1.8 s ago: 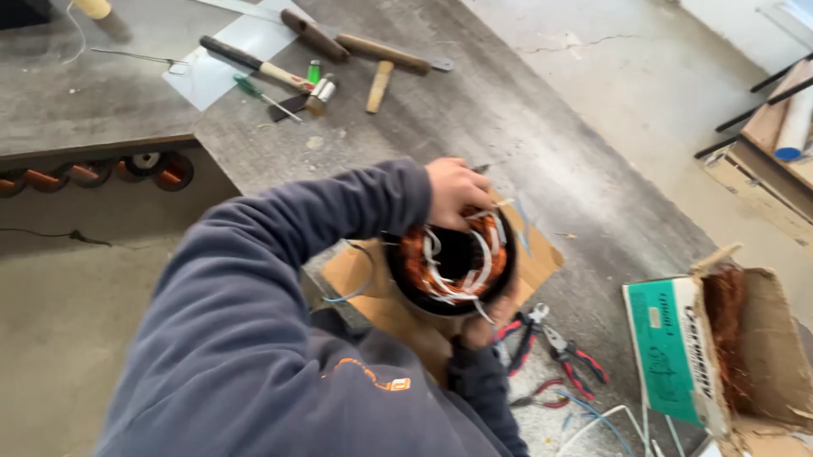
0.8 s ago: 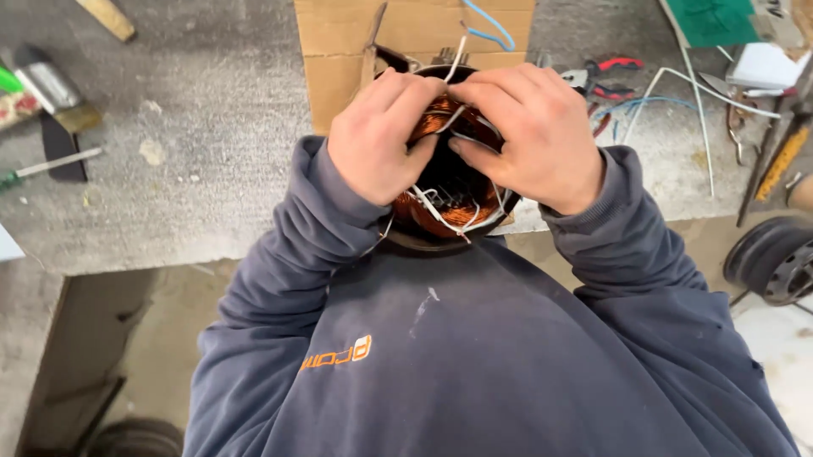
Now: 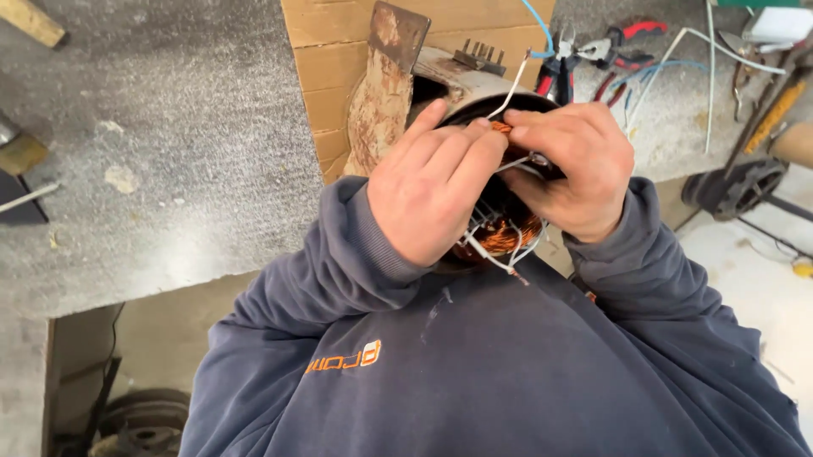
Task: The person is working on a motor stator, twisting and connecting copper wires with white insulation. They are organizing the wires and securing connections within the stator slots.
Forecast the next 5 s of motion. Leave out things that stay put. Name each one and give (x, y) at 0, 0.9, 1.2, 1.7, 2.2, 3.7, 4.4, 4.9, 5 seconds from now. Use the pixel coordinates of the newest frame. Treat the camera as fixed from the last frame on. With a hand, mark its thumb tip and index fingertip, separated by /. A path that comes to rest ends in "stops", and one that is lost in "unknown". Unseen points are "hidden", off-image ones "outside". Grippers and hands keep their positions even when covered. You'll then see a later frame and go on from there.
motor stator with copper windings: (464, 152) (472, 111) (469, 104) (476, 115) (475, 112) (481, 112) (479, 114) (477, 114) (480, 108)
left hand: (475, 171)/(499, 129) (464, 160)/(493, 121) (463, 164)/(496, 126) (465, 168)/(500, 124) (475, 173)/(509, 124) (467, 174)/(512, 130) (466, 173)/(510, 130) (471, 174)/(509, 137) (478, 174)/(517, 142)
right hand: (507, 163)/(520, 129) (506, 168)/(502, 120) (503, 158)/(507, 106) (516, 155)/(523, 117) (534, 150)/(536, 132) (533, 156)/(545, 137) (531, 154)/(539, 135) (562, 151)/(572, 129) (561, 159)/(560, 138)

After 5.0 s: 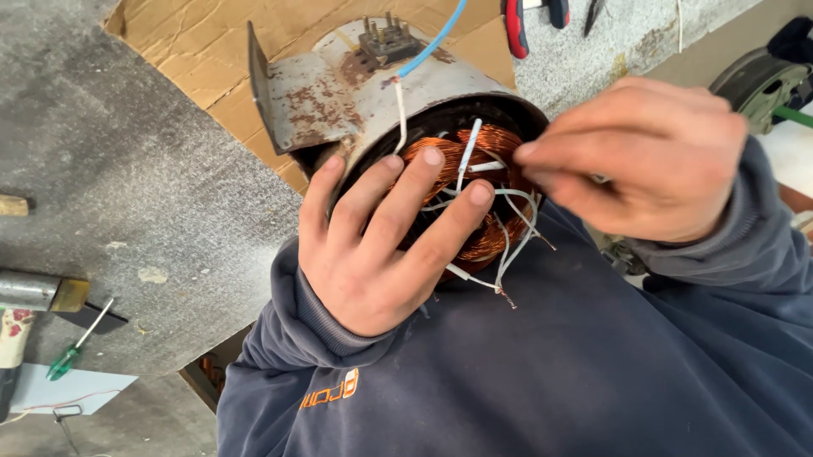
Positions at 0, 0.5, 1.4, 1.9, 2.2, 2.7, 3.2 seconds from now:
motor stator with copper windings: (406, 140) (408, 145) (417, 155) (416, 153) (426, 163) (488, 229) (468, 245)
left hand: (434, 217)/(463, 179) (423, 215)/(450, 179) (426, 231)/(457, 186) (431, 232)/(463, 186) (434, 220)/(461, 177) (450, 223)/(468, 200) (409, 204)/(425, 196)
right hand: (544, 161)/(531, 143) (523, 172)/(487, 165) (503, 179)/(504, 162) (499, 176)/(505, 161) (514, 174)/(504, 153) (506, 176)/(500, 164) (457, 174)/(465, 177)

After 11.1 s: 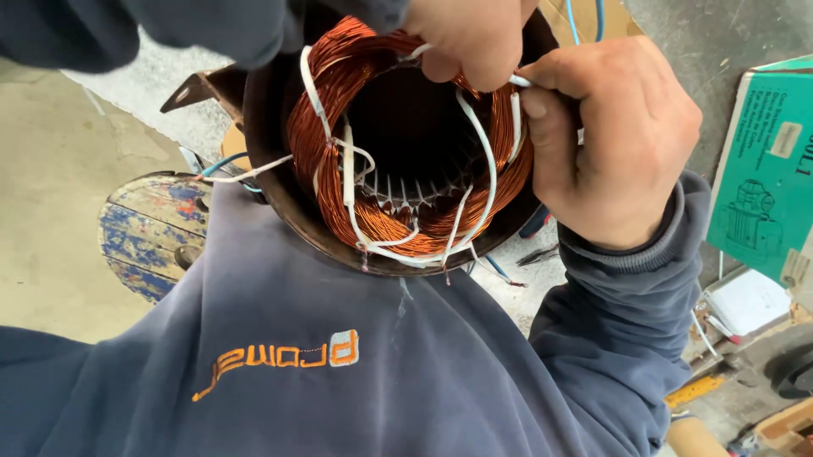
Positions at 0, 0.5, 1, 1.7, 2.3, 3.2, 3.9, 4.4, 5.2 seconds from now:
motor stator with copper windings: (404, 127) (399, 127) (410, 136) (446, 151) (419, 155) (419, 156) (421, 148) (412, 144) (420, 144)
right hand: (550, 94)/(553, 95) (555, 95)/(556, 88) (548, 98)/(537, 66) (528, 126)/(549, 105) (506, 131)/(523, 110) (510, 118)/(528, 113) (490, 107)/(502, 83) (481, 112)/(496, 96) (496, 94)/(510, 82)

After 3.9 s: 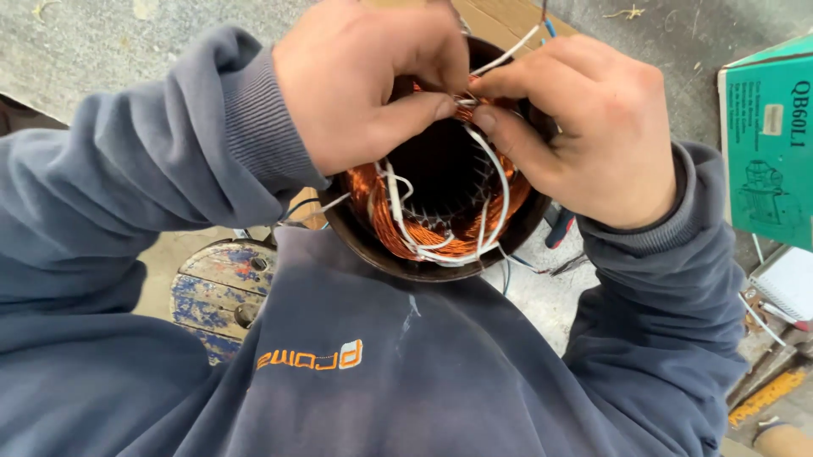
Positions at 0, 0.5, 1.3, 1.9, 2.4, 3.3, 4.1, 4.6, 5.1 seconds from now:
motor stator with copper windings: (434, 163) (426, 161) (432, 159) (442, 164) (447, 159) (456, 152) (453, 164) (455, 160) (460, 161)
left hand: (443, 111)/(444, 91) (462, 102)/(470, 67) (450, 109)/(454, 80) (464, 132)/(450, 96) (453, 113)/(445, 92) (454, 104)/(485, 78) (475, 100)/(472, 98) (479, 107)/(479, 91) (467, 108)/(479, 101)
right hand: (486, 113)/(491, 91) (479, 119)/(489, 103) (489, 101)/(498, 88) (497, 119)/(500, 99) (511, 117)/(509, 98) (536, 127)/(537, 97) (538, 113)/(535, 96) (520, 111)/(530, 96) (527, 113)/(531, 96)

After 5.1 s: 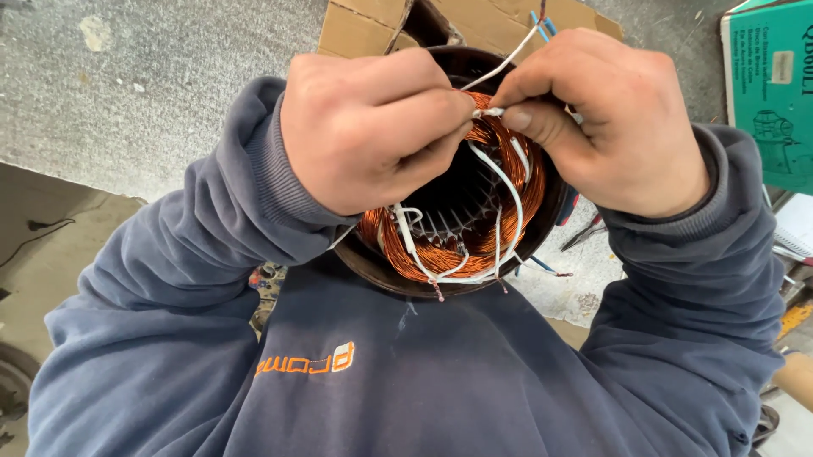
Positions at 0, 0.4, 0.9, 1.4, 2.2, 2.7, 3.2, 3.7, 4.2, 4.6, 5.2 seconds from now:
motor stator with copper windings: (447, 171) (439, 179) (436, 178) (442, 166) (423, 166) (422, 161) (406, 176) (401, 184) (404, 188) (408, 180) (400, 179)
left hand: (448, 119)/(459, 112) (458, 119)/(450, 110) (454, 125)/(452, 111) (437, 128)/(461, 93) (444, 132)/(437, 120) (418, 139)/(417, 122) (419, 142)/(411, 131) (434, 132)/(412, 127) (441, 138)/(416, 120) (444, 138)/(412, 124) (431, 148)/(450, 120)
right hand: (511, 114)/(513, 97) (484, 119)/(506, 99) (496, 127)/(500, 97) (493, 113)/(501, 99) (485, 120)/(488, 100) (498, 116)/(488, 99) (516, 136)/(493, 120) (477, 121)/(476, 111) (473, 132)/(482, 83) (473, 127)/(492, 114) (488, 118)/(490, 110)

